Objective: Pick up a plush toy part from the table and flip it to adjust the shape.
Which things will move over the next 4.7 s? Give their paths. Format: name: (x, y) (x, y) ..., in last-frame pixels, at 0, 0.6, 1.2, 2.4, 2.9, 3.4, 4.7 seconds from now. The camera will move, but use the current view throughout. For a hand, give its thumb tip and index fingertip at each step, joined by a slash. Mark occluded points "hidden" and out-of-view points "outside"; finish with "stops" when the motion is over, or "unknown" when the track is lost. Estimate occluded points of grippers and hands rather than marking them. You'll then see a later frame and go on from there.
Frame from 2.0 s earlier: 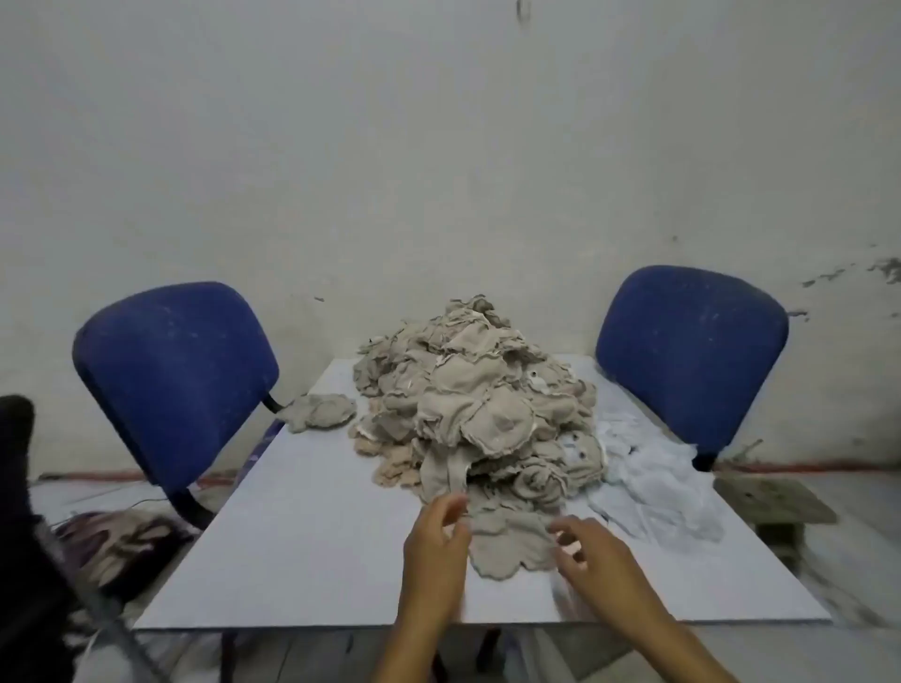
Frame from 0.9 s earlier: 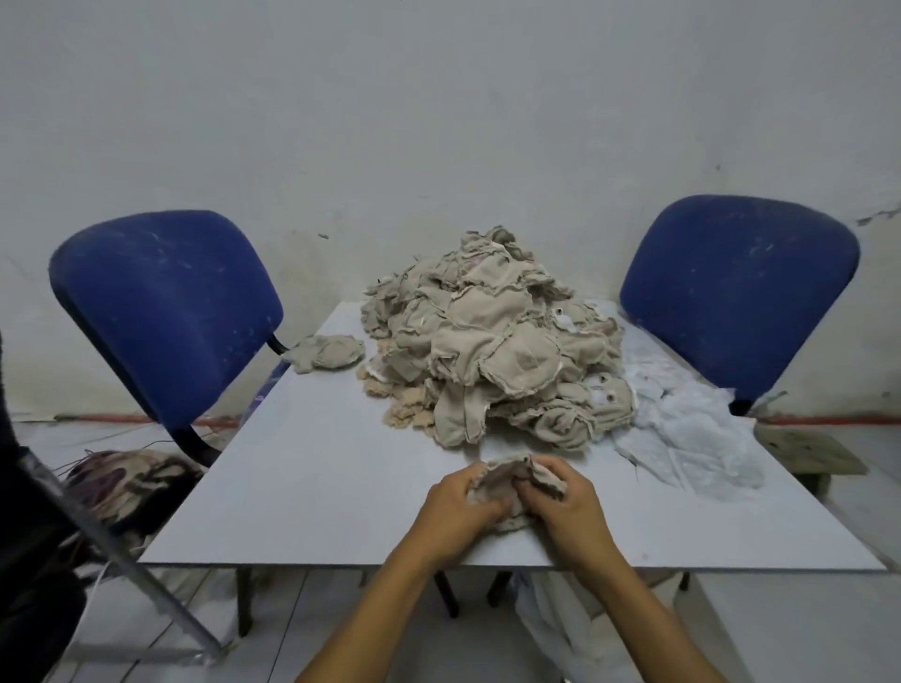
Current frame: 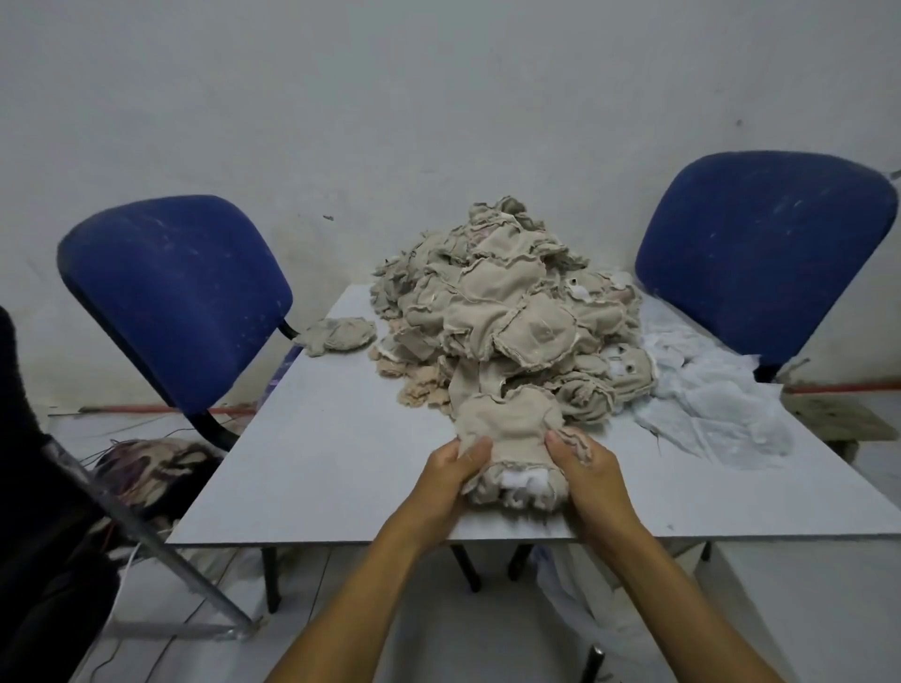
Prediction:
beige plush toy shell: (512, 448) (524, 437) (555, 422) (526, 434) (527, 462) (559, 489) (549, 497)
left hand: (494, 438)/(500, 438) (531, 458)/(506, 419) (558, 421)/(541, 390) (527, 412)/(521, 409) (518, 419)/(516, 415) (555, 431)/(556, 405) (547, 456)/(524, 480)
right hand: (547, 433)/(535, 436) (535, 454)/(562, 405) (559, 446)/(580, 402) (558, 445)/(546, 409) (529, 499)/(533, 464) (581, 466)/(573, 454) (528, 507)/(540, 500)

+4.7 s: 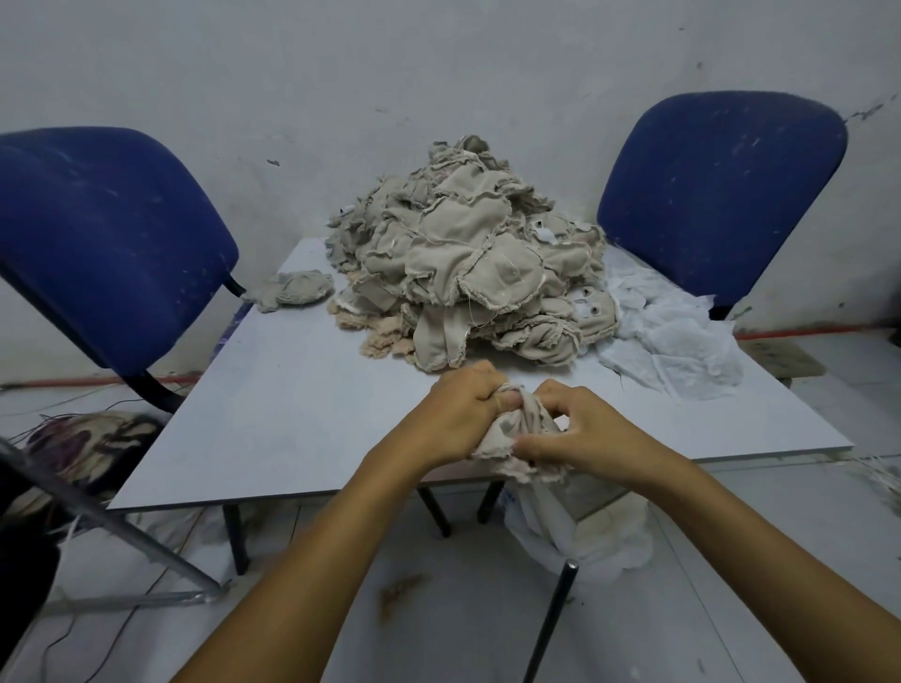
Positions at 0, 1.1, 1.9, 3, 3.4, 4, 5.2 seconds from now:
beige plush toy shell: (520, 432) (575, 526) (552, 578) (555, 460) (560, 363) (537, 350) (530, 482)
left hand: (517, 394)/(495, 419) (549, 539)/(527, 546) (568, 615)/(544, 586) (525, 485)/(525, 475) (546, 382)/(532, 376) (512, 356)/(494, 362) (511, 524)/(518, 507)
right hand: (500, 443)/(511, 436) (587, 554)/(595, 545) (530, 623)/(537, 592) (562, 500)/(569, 471) (563, 388)/(576, 383) (533, 386)/(530, 367) (529, 532)/(533, 518)

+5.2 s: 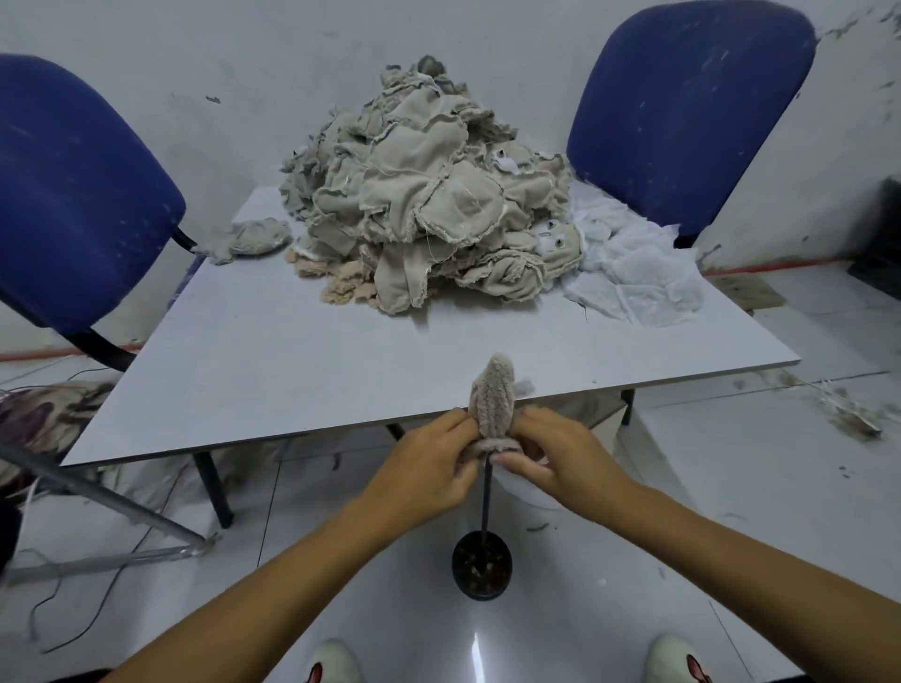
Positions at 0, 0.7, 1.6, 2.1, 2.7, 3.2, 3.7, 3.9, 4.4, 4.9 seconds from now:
beige plush toy shell: (493, 411) (501, 283) (467, 295) (503, 300) (491, 292) (485, 293) (490, 295) (488, 302) (487, 306) (501, 316)
left hand: (476, 453)/(483, 437) (479, 317)/(474, 307) (446, 285)/(445, 287) (509, 325)/(497, 298) (479, 291)/(474, 295) (466, 298)/(467, 295) (476, 315)/(476, 312) (497, 325)/(481, 322) (478, 311)/(474, 314) (503, 330)/(490, 324)
right hand: (493, 457)/(496, 444) (498, 333)/(510, 317) (472, 307)/(462, 300) (509, 290)/(513, 297) (489, 291)/(501, 299) (491, 286)/(480, 295) (491, 297)/(504, 315) (496, 308)/(502, 320) (486, 318)/(491, 322) (505, 317)/(506, 326)

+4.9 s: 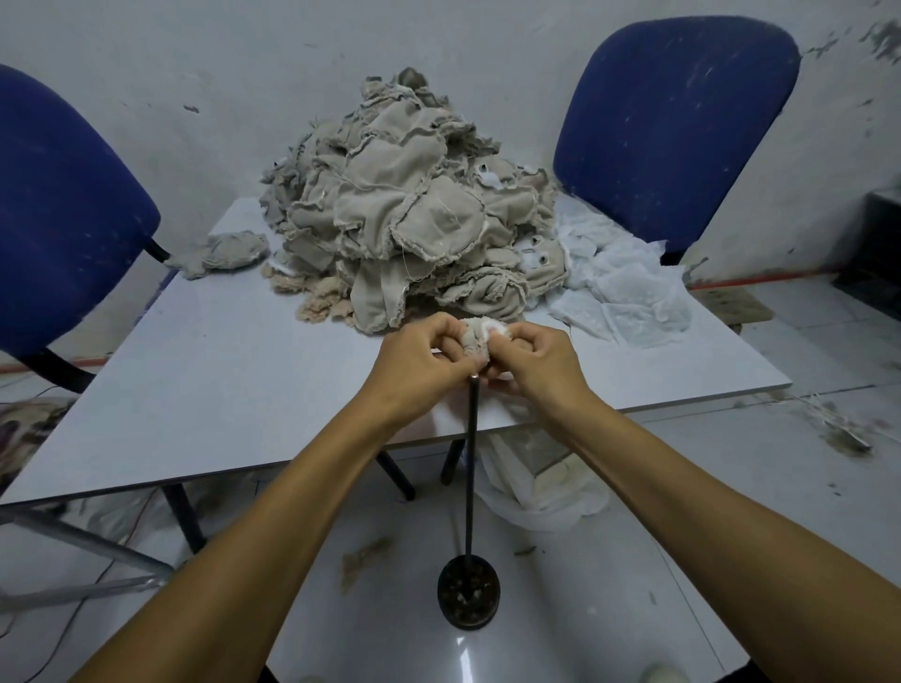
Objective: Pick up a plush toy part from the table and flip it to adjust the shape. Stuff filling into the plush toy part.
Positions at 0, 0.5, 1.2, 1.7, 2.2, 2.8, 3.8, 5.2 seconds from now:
beige plush toy shell: (480, 339) (461, 333) (474, 337) (461, 341) (464, 321) (455, 333) (456, 320) (453, 285)
left hand: (481, 355)/(468, 348) (453, 342)/(445, 347) (462, 334)/(456, 347) (449, 349)/(438, 349) (440, 338)/(431, 343) (467, 351)/(451, 308) (418, 333)/(426, 316) (443, 272)/(448, 279)
right hand: (485, 340)/(485, 350) (458, 340)/(474, 363) (467, 339)/(480, 350) (451, 354)/(472, 360) (469, 343)/(483, 359) (485, 298)/(487, 292) (519, 302)/(513, 304) (458, 294)/(459, 285)

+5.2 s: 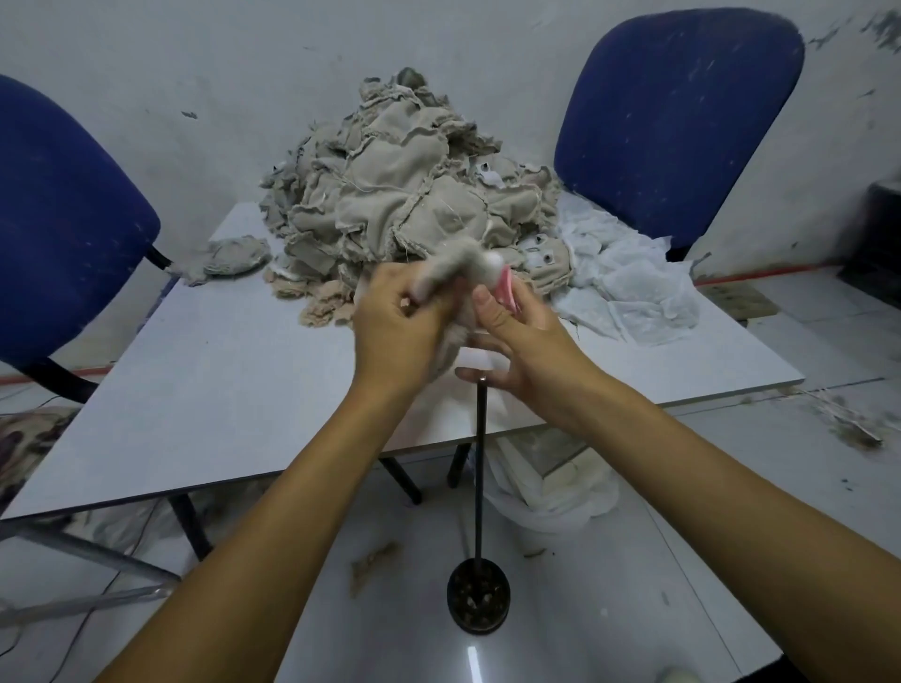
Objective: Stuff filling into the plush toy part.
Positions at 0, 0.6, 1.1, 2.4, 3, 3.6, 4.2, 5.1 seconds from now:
beige plush toy shell: (459, 286) (489, 338) (488, 324) (497, 397) (498, 417) (501, 430) (510, 400) (510, 423)
left hand: (449, 273)/(454, 280) (481, 342)/(471, 325) (455, 312)/(457, 314) (448, 407)/(452, 401) (446, 430)/(470, 418) (472, 446)/(473, 405) (522, 403)/(502, 365) (482, 459)/(502, 419)
right hand: (466, 295)/(465, 286) (488, 330)/(517, 241) (489, 327)/(524, 289) (494, 414)/(483, 363) (500, 426)/(483, 418) (490, 451)/(468, 389) (517, 407)/(523, 359) (505, 439)/(502, 382)

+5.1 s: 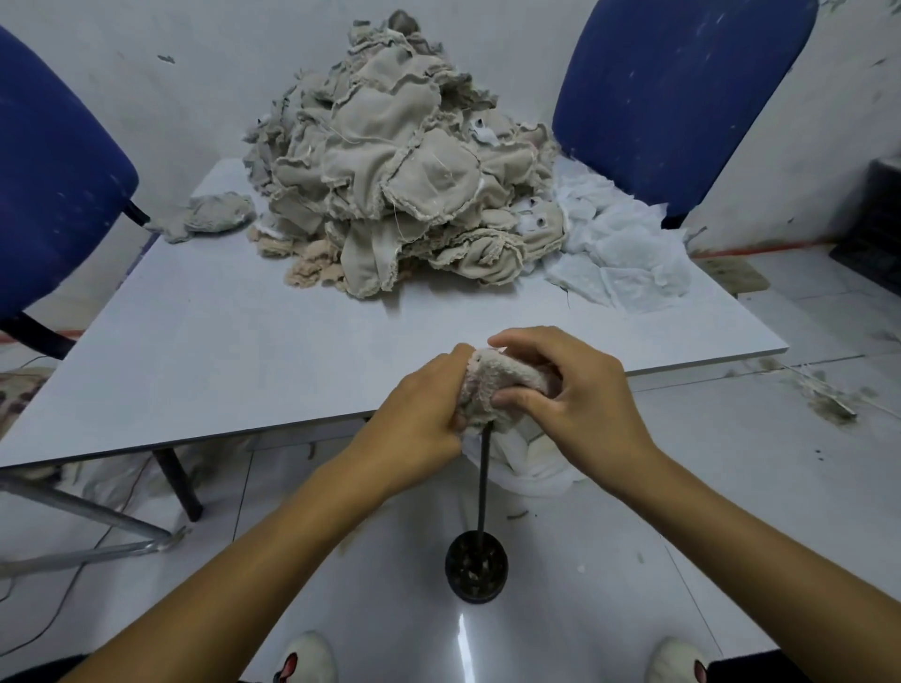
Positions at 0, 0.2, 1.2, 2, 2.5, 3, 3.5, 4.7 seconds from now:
beige plush toy shell: (496, 383) (501, 372) (496, 389) (493, 399) (494, 353) (489, 364) (486, 380) (496, 401)
left hand: (467, 419)/(488, 379) (511, 393)/(511, 384) (491, 385)/(499, 412) (490, 444)/(483, 425) (488, 368)/(480, 314) (466, 399)/(450, 373) (471, 374)/(483, 359) (495, 372)/(483, 390)
right hand: (490, 398)/(489, 342) (506, 381)/(510, 321) (517, 393)/(512, 397) (499, 412)/(516, 414) (535, 337)/(539, 347) (489, 354)/(491, 329) (493, 405)/(501, 336) (487, 400)/(507, 397)

